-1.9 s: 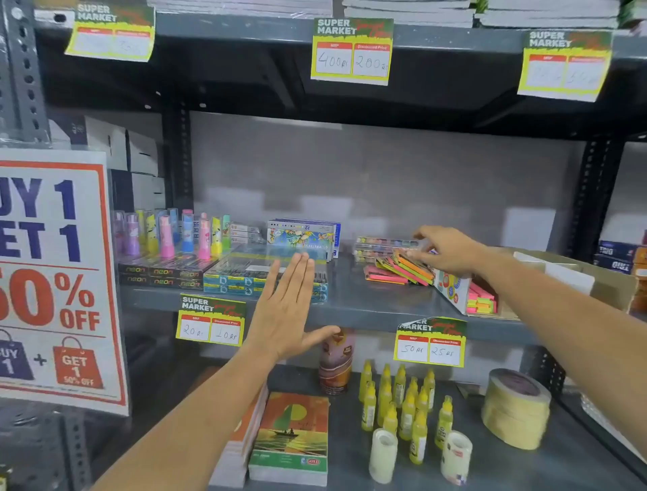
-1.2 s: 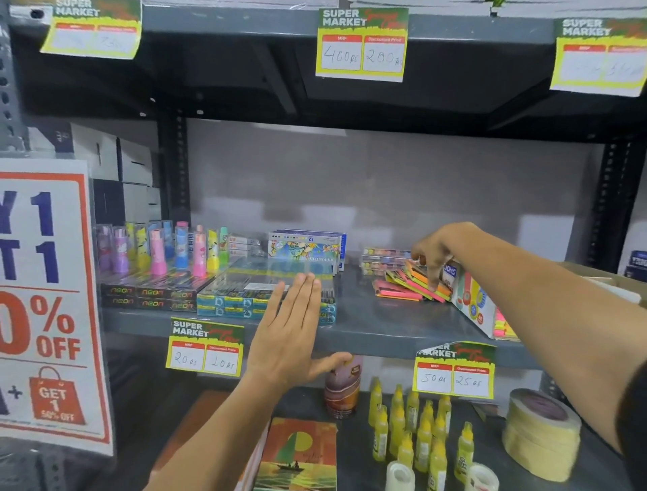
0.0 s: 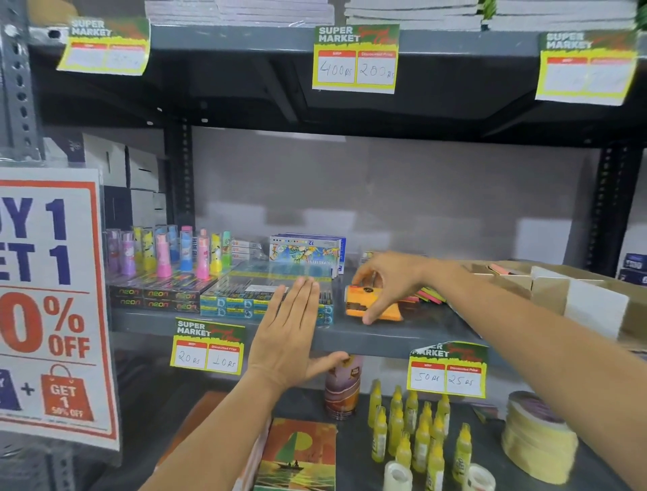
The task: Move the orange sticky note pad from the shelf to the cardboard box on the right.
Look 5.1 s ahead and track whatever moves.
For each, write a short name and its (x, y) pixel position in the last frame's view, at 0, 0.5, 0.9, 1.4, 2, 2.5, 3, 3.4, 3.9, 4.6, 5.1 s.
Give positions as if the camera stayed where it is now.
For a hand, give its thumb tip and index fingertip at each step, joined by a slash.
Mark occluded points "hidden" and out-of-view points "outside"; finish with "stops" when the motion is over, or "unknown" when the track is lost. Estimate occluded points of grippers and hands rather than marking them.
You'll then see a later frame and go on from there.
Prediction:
yellow sticky note pad stack: (429, 296) (420, 291) (415, 288) (401, 288) (401, 286) (417, 303) (418, 318) stops
pink sticky note pad stack: (393, 291) (393, 291) (393, 291) (393, 291) (393, 291) (393, 291) (393, 291) (393, 291) (391, 284) (359, 286) (341, 288)
right hand: (361, 319)/(351, 287) (361, 311)/(356, 299) (402, 269)/(412, 277) (392, 277)/(404, 281) (395, 269)/(412, 276) (410, 298)/(430, 304) (402, 310)/(427, 316) (392, 278)/(417, 281) (391, 279)/(413, 284) (343, 243)/(362, 266) (346, 282)/(359, 278)

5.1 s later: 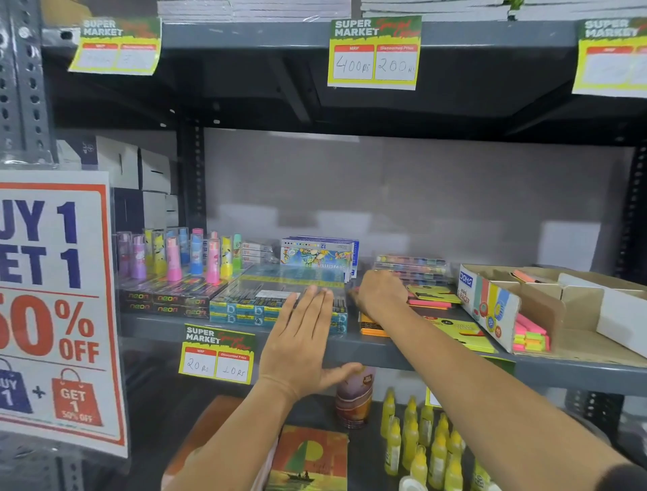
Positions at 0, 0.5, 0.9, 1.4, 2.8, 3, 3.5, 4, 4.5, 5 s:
yellow sticky note pad stack: (463, 333) (463, 333) (463, 333) (463, 333) (443, 325) (436, 326) (420, 327) stops
pink sticky note pad stack: (355, 295) (373, 297) (373, 297) (373, 297) (373, 297) (373, 297) (373, 297) (373, 297) (373, 297) (358, 291)
single pink sticky note pad: (429, 303) (429, 303) (429, 303) (429, 303) (429, 303) (429, 303) (410, 296) (403, 296) (370, 279) hidden
right hand: (360, 287)/(374, 284) (377, 269)/(397, 277) (403, 292)/(421, 292) (401, 290)/(422, 291) (411, 318)/(449, 319) (411, 302)/(445, 297) (397, 295)/(416, 296) (402, 293)/(420, 292) (364, 275)/(387, 276) (352, 285)/(374, 288)

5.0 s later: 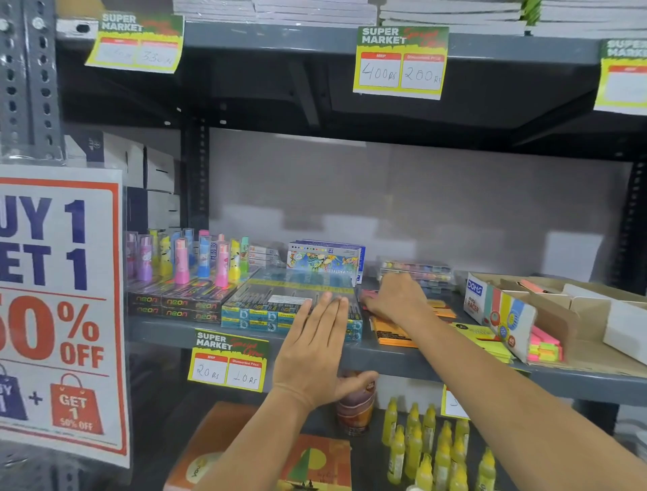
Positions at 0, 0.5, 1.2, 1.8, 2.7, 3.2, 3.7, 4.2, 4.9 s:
orange sticky note pad stack: (391, 333) (391, 333) (391, 333) (391, 333) (397, 330) (384, 326) (384, 324) stops
pink sticky note pad stack: (368, 298) (382, 302) stops
single orange sticky note pad: (441, 309) (441, 309) (421, 311) (420, 298) hidden hidden hidden hidden hidden
right hand: (362, 291)/(384, 295) (411, 291)/(425, 292) (398, 299)/(434, 298) (443, 283)/(447, 287) (402, 318)/(422, 320) (361, 327)/(411, 325) (369, 328)/(405, 324) (368, 321)/(399, 322) (364, 321)/(397, 317)

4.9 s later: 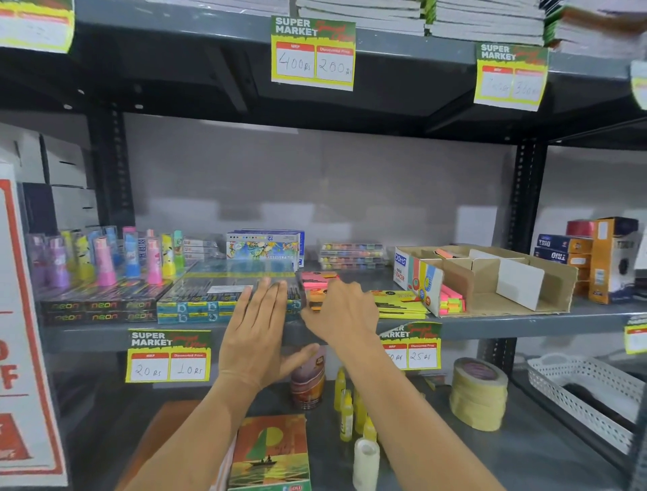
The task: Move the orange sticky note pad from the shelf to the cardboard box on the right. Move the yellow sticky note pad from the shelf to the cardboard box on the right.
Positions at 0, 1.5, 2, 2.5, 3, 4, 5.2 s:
orange sticky note pad stack: (318, 300) (349, 272) (411, 254) (482, 250) (497, 277) (502, 303) (522, 314)
yellow sticky note pad stack: (399, 305) (399, 305) (399, 305) (399, 305) (399, 305) (399, 305) (381, 302)
right hand: (303, 300)/(333, 293) (332, 285)/(348, 279) (395, 264)/(411, 259) (461, 258)/(480, 252) (479, 283)/(496, 277) (478, 303)/(491, 298) (366, 302)/(397, 294)

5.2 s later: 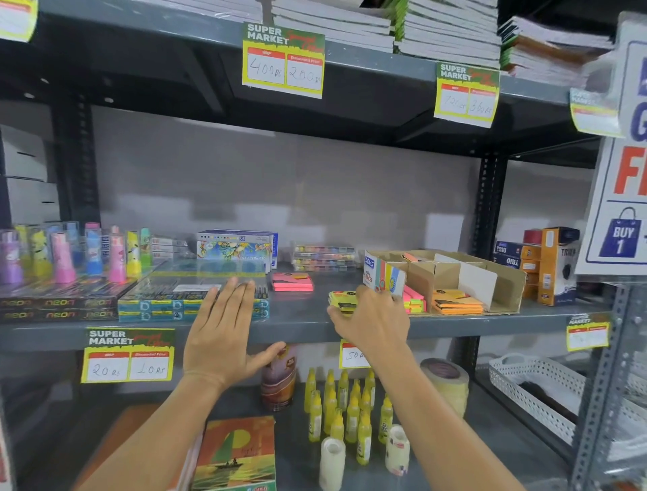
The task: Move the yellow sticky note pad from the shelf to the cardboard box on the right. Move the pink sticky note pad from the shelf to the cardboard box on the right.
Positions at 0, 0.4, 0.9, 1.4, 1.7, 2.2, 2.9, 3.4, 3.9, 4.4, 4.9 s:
yellow sticky note pad stack: (345, 301) (345, 301) (351, 281) (406, 252) (450, 255) (457, 282) (453, 297) stops
right hand: (332, 301)/(363, 295) (340, 303)/(355, 296) (340, 294)/(356, 283) (388, 269)/(406, 256) (433, 264)/(450, 255) (442, 287)/(459, 281) (440, 297)/(454, 293) (357, 302)/(370, 303) (283, 298)/(322, 270) (274, 292)/(303, 270) (268, 280)/(297, 277)

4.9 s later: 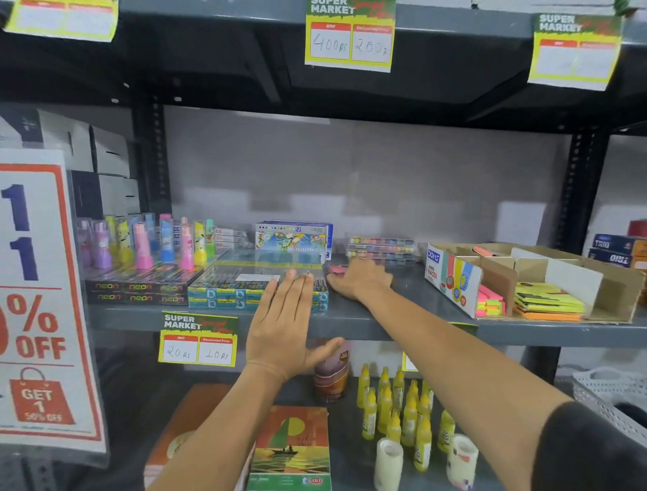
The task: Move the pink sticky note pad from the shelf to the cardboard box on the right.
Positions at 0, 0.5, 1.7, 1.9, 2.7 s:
pink sticky note pad stack: (340, 270) (341, 271) (417, 258) (453, 246) (543, 287)
right hand: (325, 272)/(353, 269) (328, 272)/(356, 267) (402, 272)/(418, 255) (435, 258)/(460, 245) (517, 282)/(545, 280)

